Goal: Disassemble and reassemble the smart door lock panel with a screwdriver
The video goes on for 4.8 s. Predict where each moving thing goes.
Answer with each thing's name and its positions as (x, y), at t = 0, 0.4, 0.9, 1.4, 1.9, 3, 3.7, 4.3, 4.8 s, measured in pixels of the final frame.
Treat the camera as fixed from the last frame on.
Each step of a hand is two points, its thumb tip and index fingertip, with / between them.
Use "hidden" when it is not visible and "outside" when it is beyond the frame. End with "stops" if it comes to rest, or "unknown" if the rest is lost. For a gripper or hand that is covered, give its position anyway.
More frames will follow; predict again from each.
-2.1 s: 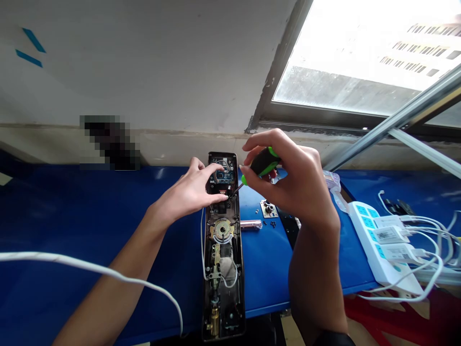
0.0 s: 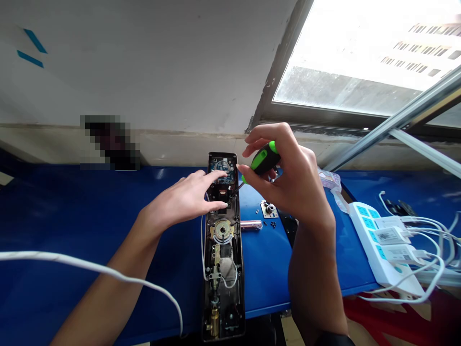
green and black screwdriver: (258, 164) (258, 166) (257, 166) (264, 163) (288, 159) (300, 186) (311, 187) (309, 187) (304, 185)
left hand: (227, 203)/(224, 174) (228, 204)/(225, 175) (228, 204)/(226, 176) (228, 199)/(228, 166) (234, 195)/(225, 206) (253, 207)/(249, 216) (260, 205)/(260, 206) (256, 204)/(259, 208) (257, 201)/(260, 205)
right hand: (251, 172)/(248, 146) (251, 171)/(246, 143) (253, 174)/(244, 141) (259, 176)/(255, 137) (273, 170)/(299, 135) (296, 189)/(284, 165) (309, 192)/(299, 170) (306, 192)/(296, 171) (300, 190)/(290, 166)

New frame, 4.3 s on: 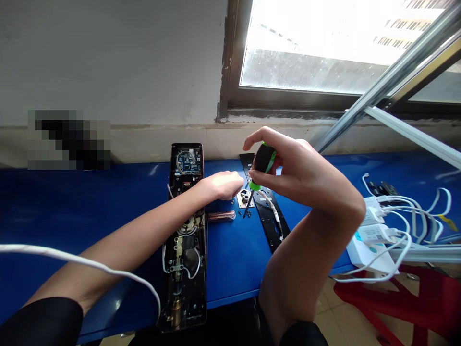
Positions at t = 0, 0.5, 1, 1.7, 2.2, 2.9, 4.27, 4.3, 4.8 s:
green and black screwdriver: (259, 171) (249, 168) (192, 154) (147, 136) (143, 138) (150, 141) stops
left hand: (228, 195)/(231, 199) (221, 191)/(227, 196) (167, 182)/(173, 181) (168, 175)/(176, 168) (168, 177)/(178, 177) (171, 174)/(176, 172) (171, 176)/(179, 173) stops
right hand: (257, 177)/(245, 155) (247, 174)/(233, 150) (194, 165)/(179, 123) (147, 148)/(131, 115) (147, 148)/(121, 110) (139, 143)/(133, 123) (155, 150)/(124, 122) (153, 149)/(126, 124) (152, 146)/(130, 125)

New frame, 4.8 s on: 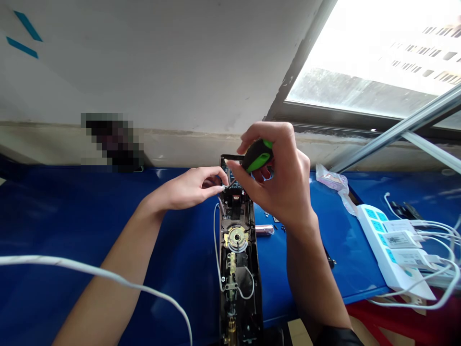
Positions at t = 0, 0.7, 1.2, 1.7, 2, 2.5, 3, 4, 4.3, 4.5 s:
right hand: (241, 164)/(242, 146) (242, 170)/(241, 143) (245, 169)/(246, 147) (244, 170)/(245, 147) (246, 173)/(242, 146) (247, 172)/(243, 146) (247, 169)/(245, 148) (250, 174)/(244, 146) (249, 171)/(247, 149) (251, 166)/(250, 147)

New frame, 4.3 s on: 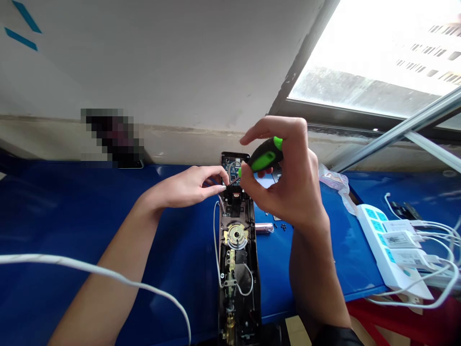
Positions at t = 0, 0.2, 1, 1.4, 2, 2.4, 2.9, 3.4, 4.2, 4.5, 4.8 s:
green and black screwdriver: (257, 161) (257, 159) (322, 154) (358, 170) (333, 190) (348, 193) (348, 193) (341, 193) (325, 167) (299, 155) (288, 155)
tiny screw: hidden hidden (234, 191) (250, 205) hidden hidden hidden hidden hidden hidden hidden
left hand: (227, 188)/(229, 185) (225, 187)/(229, 185) (236, 197)/(234, 199) (254, 211)/(247, 209) (273, 208)/(274, 214) (266, 206)/(271, 210) (265, 207)/(270, 212) (264, 208)/(268, 213) (234, 192)/(232, 188) (239, 194)/(239, 185) (242, 195)/(243, 186)
right hand: (250, 168)/(249, 145) (252, 163)/(251, 143) (302, 158)/(340, 126) (336, 179)/(374, 144) (328, 195)/(323, 175) (342, 197)/(339, 176) (342, 199)/(338, 177) (335, 199)/(332, 179) (315, 172)/(330, 142) (290, 161)/(300, 140) (283, 160)/(284, 142)

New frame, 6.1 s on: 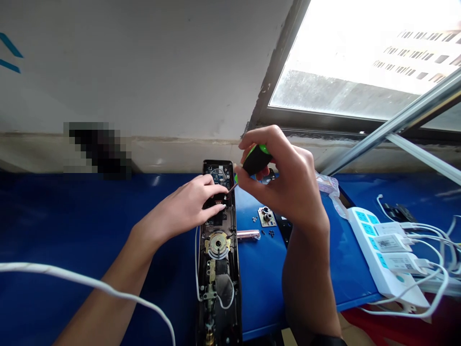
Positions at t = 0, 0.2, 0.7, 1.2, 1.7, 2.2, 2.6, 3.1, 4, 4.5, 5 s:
left hand: (224, 204)/(228, 193) (219, 197)/(220, 185) (219, 203)/(217, 182) (223, 205)/(218, 184) (225, 204)/(220, 182) (225, 203)/(219, 185) stops
right hand: (245, 170)/(241, 154) (233, 171)/(237, 156) (230, 169)/(230, 159) (234, 169)/(236, 164) (244, 172)/(245, 167) (242, 170)/(237, 150) (244, 170)/(238, 147) (246, 170)/(237, 148) (247, 174)/(238, 144) stops

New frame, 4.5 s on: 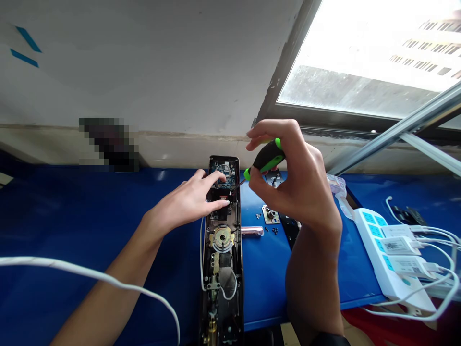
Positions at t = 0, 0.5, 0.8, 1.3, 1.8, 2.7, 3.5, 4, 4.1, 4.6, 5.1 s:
green and black screwdriver: (261, 162) (259, 161) (260, 162) (261, 162) (263, 161) (323, 156) (330, 191) (333, 191) (333, 191) (328, 190) (300, 175)
left hand: (229, 200)/(225, 182) (229, 200)/(225, 182) (228, 201)/(225, 183) (229, 201)/(226, 182) (227, 202)/(225, 182) (241, 197)/(242, 198) (260, 206)/(262, 213) (258, 208)/(262, 213) (257, 208)/(261, 214) (258, 210)/(262, 217) (217, 194)/(218, 192)
right hand: (258, 170)/(248, 142) (256, 172)/(247, 141) (256, 167)/(248, 139) (254, 170)/(250, 140) (255, 167)/(252, 138) (305, 163)/(336, 133) (319, 196)/(314, 171) (325, 196)/(321, 173) (326, 195)/(320, 173) (320, 194)/(316, 172) (285, 180)/(306, 146)

